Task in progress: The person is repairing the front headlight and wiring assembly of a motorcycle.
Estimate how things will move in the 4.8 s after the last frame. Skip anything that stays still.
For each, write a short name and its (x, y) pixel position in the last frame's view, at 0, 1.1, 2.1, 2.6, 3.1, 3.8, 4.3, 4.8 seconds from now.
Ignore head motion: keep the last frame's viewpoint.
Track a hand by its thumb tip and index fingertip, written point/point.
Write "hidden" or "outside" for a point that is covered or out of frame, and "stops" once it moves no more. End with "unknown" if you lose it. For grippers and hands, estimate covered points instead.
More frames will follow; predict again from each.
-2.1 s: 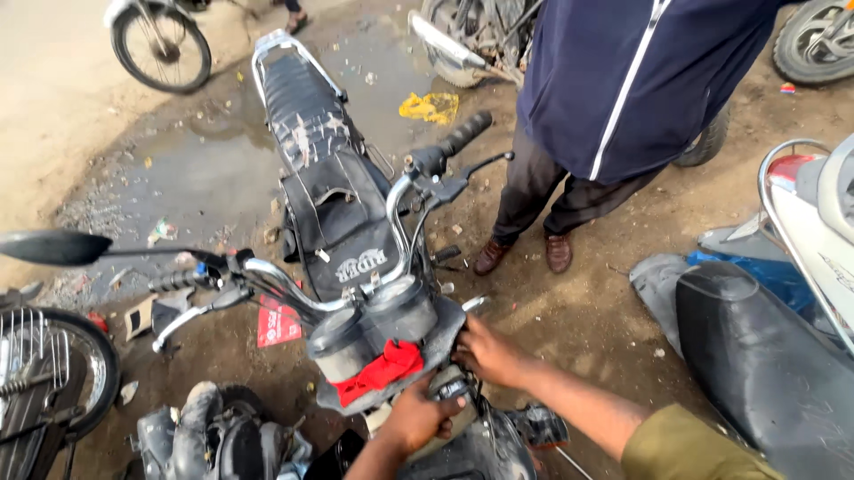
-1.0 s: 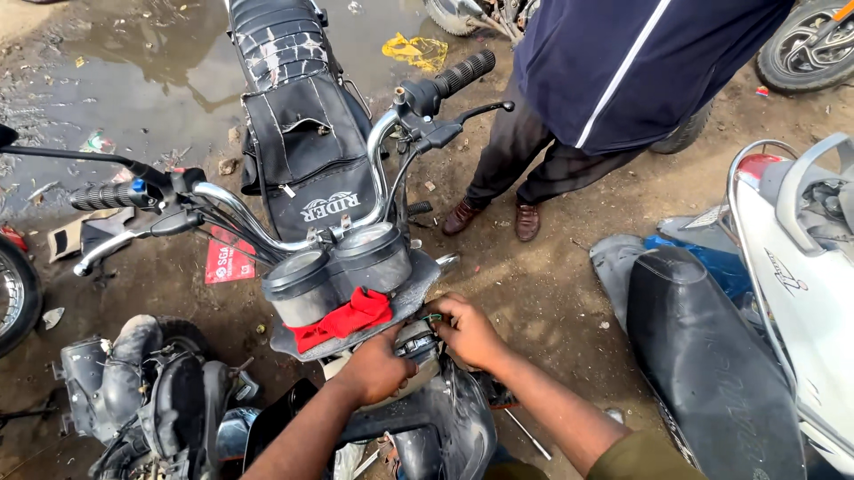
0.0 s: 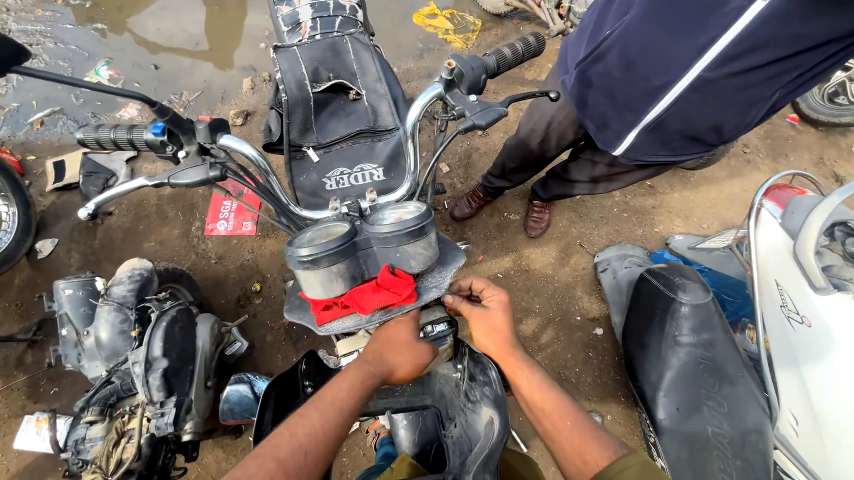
left hand: (430, 348)/(420, 314) (437, 330)/(436, 316) (434, 329)/(430, 310) (437, 332)/(432, 322) (436, 337)/(427, 316) (436, 335)/(428, 325) (439, 342)/(426, 319) unknown
right hand: (449, 298)/(450, 294) (448, 310)/(452, 294) (458, 308)/(451, 298) (451, 294)/(446, 290) (455, 293)/(450, 291) (451, 316)/(432, 308) (444, 318)/(430, 308) (445, 316)/(440, 316)

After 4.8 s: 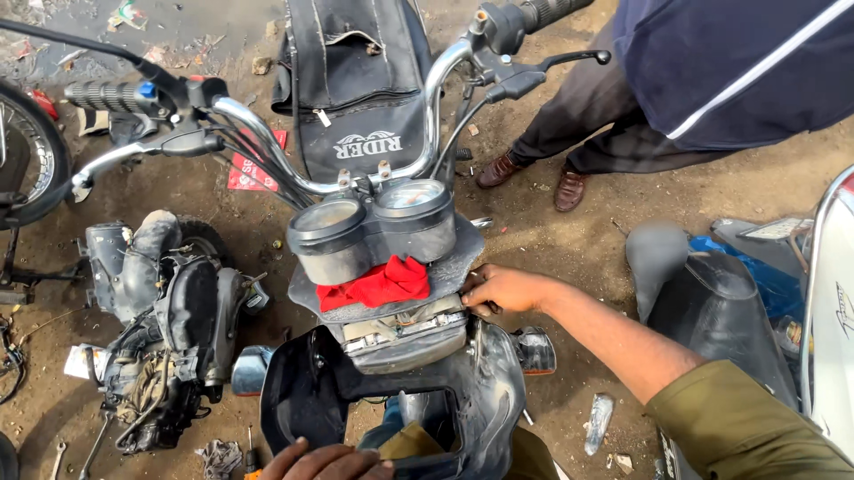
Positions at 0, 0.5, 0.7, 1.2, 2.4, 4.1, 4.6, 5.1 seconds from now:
black plastic headlight fairing: (428, 399) (450, 404) (453, 398) (423, 392) (447, 407) hidden (423, 394) (423, 394)
green and orange wire bunch: (471, 296) (498, 298) (495, 285) (498, 267) (492, 281) (501, 291) (491, 281) (483, 292)
right hand: (468, 303)/(463, 303) (485, 286)/(487, 295) (486, 293)/(480, 294) (485, 279)/(481, 280) (483, 289)/(474, 281) (482, 314)/(466, 310) (475, 309)/(462, 302) (468, 298)/(467, 285)

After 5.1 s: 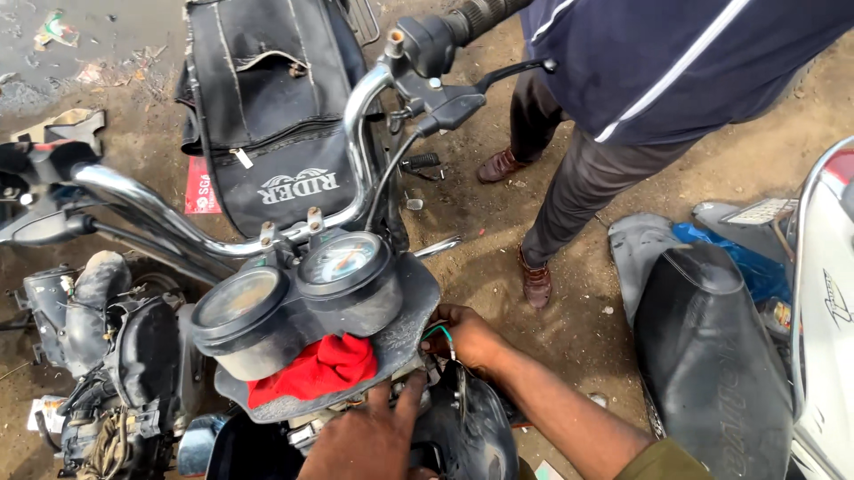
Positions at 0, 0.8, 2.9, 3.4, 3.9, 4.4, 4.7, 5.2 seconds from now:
black plastic headlight fairing: (387, 447) (387, 447) hidden hidden (387, 468) outside outside outside
green and orange wire bunch: (440, 335) (435, 323) (468, 300) (450, 340) (471, 319) (469, 313) (464, 318) (454, 347)
left hand: outside/(411, 369) (457, 398)/(425, 324) unknown
right hand: (424, 345)/(423, 327) (433, 344)/(425, 320) (442, 319)/(448, 325) (441, 346)/(436, 333) (439, 339)/(441, 327) (435, 346)/(441, 340) (436, 342)/(443, 336) (474, 352)/(474, 344)

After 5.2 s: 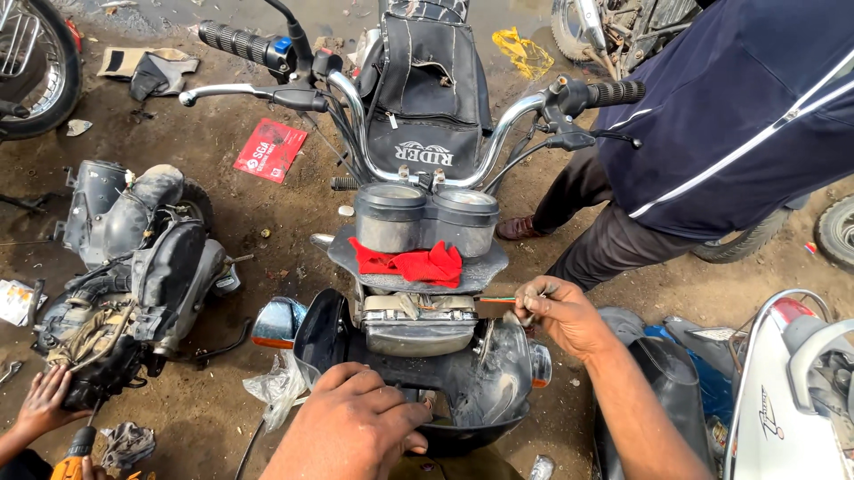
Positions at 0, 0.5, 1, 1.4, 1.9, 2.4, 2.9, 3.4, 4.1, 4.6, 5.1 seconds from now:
black plastic headlight fairing: (414, 377) (414, 385) (413, 385) (407, 384) (399, 387) stops
green and orange wire bunch: (514, 299) (504, 297) (497, 312) (482, 316) (490, 312) (482, 317) (497, 303) (452, 315) (456, 317) stops
left hand: (422, 449)/(418, 415) (431, 456)/(425, 427) (429, 454)/(424, 430) (423, 457)/(415, 432) (369, 430)/(351, 377) (246, 330)/(233, 309) (321, 346)/(322, 331) (317, 335)/(316, 327) (345, 348)/(350, 332) (342, 410)/(361, 393) (379, 375)/(379, 369)
right hand: (531, 305)/(530, 301) (544, 295)/(541, 272) (484, 298)/(482, 295) (485, 304)/(480, 304) (481, 293)/(479, 292) (496, 324)/(492, 303) (489, 307)/(488, 300) (458, 309)/(452, 301) (464, 311)/(462, 303) stops

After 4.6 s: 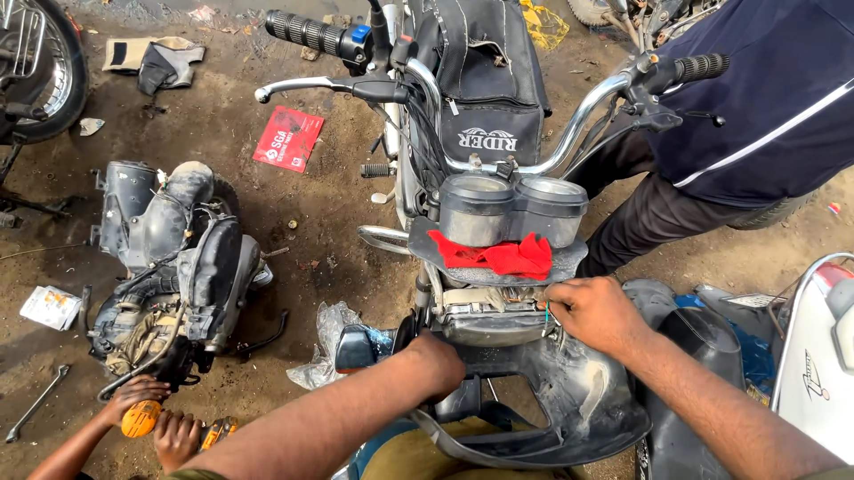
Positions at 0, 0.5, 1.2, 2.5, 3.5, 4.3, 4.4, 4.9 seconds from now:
green and orange wire bunch: (547, 308) (550, 312) (554, 310) (553, 309) (558, 316) (562, 311) stops
green wire lead: hidden (514, 352) (393, 235) (426, 328) (407, 285) (441, 296) (411, 284) (428, 291)
left hand: (422, 402)/(436, 384) (479, 370)/(472, 363) (404, 245)/(413, 255) (413, 296)/(419, 288) (402, 300)/(404, 285) (419, 304)/(426, 285) (403, 288)/(408, 275) (420, 298)/(423, 290)
right hand: (551, 304)/(547, 298) (550, 304)/(547, 296) (554, 307)/(545, 297) (545, 310)/(546, 298) (546, 332)/(529, 296) (473, 320)/(463, 299) (493, 328)/(483, 306) (514, 421)/(504, 368)

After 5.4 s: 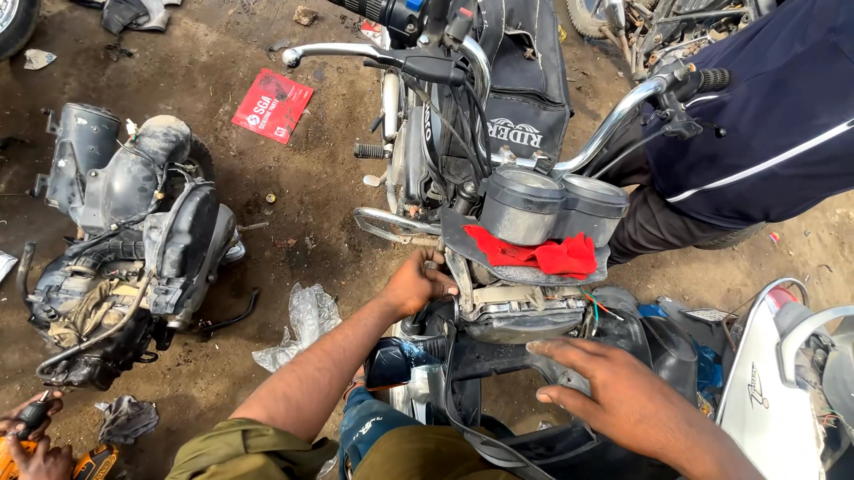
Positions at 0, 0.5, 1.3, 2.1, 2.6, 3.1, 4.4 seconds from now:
green wire lead: hidden hidden hidden hidden (438, 285) (485, 293) hidden
left hand: (446, 288)/(443, 266) (447, 286)/(435, 256) (441, 285)/(418, 219) (437, 275)/(436, 235) (428, 284)/(421, 260) (458, 291)/(462, 273) (409, 269)/(411, 263)
right hand: (537, 396)/(532, 341) (473, 336)/(484, 275) (462, 286)/(468, 267) (460, 286)/(467, 275) (458, 318)/(466, 297) (504, 327)/(504, 303) (608, 406)/(594, 380)

